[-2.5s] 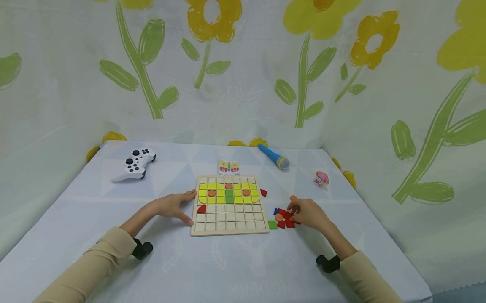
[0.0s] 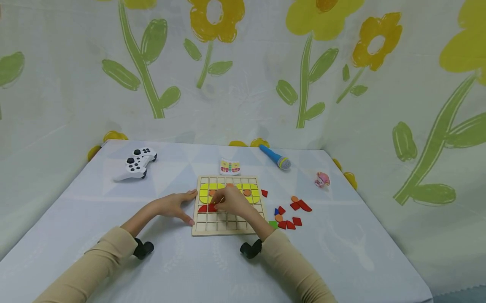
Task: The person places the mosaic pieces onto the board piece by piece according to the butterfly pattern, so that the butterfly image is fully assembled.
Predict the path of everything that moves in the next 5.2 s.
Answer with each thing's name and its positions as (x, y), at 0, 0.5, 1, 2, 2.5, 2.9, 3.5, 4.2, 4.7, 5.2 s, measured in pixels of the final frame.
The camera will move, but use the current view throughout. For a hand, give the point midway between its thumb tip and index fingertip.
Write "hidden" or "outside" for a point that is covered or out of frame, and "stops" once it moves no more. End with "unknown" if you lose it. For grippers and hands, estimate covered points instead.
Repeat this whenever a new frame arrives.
red square tile: (295, 206) (295, 206) (295, 206) (295, 205) (295, 205) (294, 206) (275, 202) (233, 204) (222, 209) (222, 209)
right hand: (210, 207) (211, 208) (232, 208) (290, 206) (291, 206) (290, 206) (271, 200) (229, 202) (217, 205) (219, 207)

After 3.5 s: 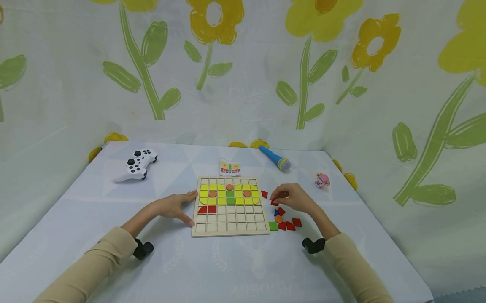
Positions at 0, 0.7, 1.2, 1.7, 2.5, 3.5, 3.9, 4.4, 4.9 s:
red square tile: (275, 203) (232, 205) (222, 209) stops
green square tile: (273, 226) (273, 226) (273, 226) (273, 226) (273, 226) (274, 226) (274, 225) (259, 218) (238, 211)
right hand: (271, 201) (228, 203) (217, 205) (219, 208) (251, 211) (272, 228) (273, 226) (257, 216) (237, 209)

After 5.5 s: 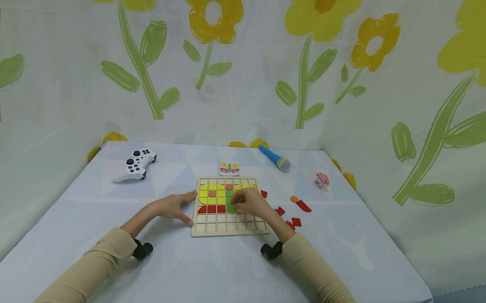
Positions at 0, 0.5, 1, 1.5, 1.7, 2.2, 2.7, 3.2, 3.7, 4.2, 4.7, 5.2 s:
red square tile: (297, 222) (297, 222) (297, 222) (297, 222) (297, 222) (296, 221) (292, 215) (268, 209) (244, 209) (240, 208) stops
right hand: (230, 206) (229, 208) (247, 208) (274, 210) (283, 214) (294, 222) (290, 214) (266, 208) (243, 207) (238, 207) (241, 207) (261, 200)

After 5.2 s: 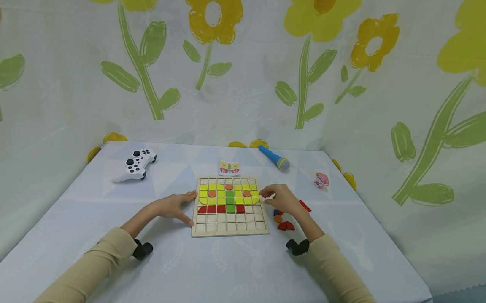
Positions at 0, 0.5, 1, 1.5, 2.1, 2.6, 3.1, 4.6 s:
red square tile: (302, 203) (301, 203) (301, 204) (299, 204) (280, 200) (257, 204) (249, 207) (249, 208)
right hand: (261, 200) (283, 202) (299, 204) (297, 205) (279, 199) (254, 202) (246, 205) (250, 209)

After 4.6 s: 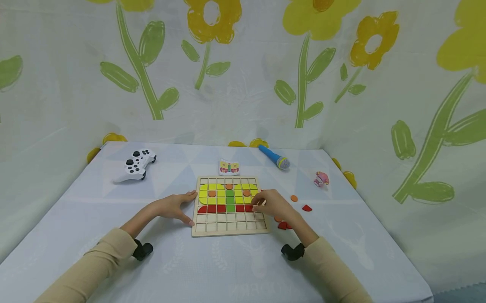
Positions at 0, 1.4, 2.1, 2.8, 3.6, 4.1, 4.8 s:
red quarter-circle tile: (283, 226) (282, 225) (275, 216) (257, 207) stops
right hand: (250, 209) (280, 227) (273, 216) (257, 205) (256, 207) (270, 206) (278, 211)

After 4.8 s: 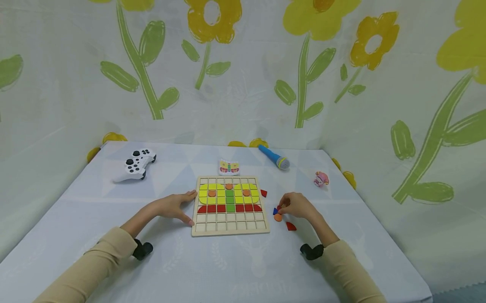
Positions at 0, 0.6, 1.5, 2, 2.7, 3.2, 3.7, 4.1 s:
red quarter-circle tile: (280, 209) (280, 207) (249, 204) (215, 214) (203, 217) stops
right hand: (278, 211) (277, 211) (246, 205) (211, 212) (197, 215) (196, 219) (205, 216) (230, 215)

